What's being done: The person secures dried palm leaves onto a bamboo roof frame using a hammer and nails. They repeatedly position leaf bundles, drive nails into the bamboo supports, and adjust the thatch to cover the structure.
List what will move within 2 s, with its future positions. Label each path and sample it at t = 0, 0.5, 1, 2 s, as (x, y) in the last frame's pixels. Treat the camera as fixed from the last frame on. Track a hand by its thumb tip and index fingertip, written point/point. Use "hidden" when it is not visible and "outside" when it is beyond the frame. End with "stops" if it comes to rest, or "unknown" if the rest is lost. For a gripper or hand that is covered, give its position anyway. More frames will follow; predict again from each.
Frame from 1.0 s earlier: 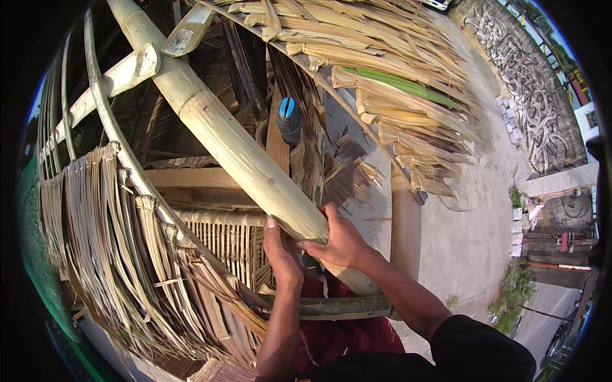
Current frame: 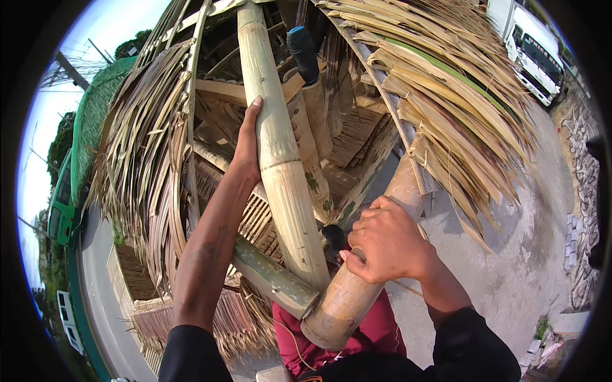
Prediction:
left hand: (256, 101)/(285, 120) (243, 78)/(266, 93) (360, 251)/(312, 265) (262, 203)/(202, 175)
right hand: (346, 256)/(362, 245) (340, 230)/(352, 218) (325, 227)/(335, 207) (215, 100)/(208, 50)

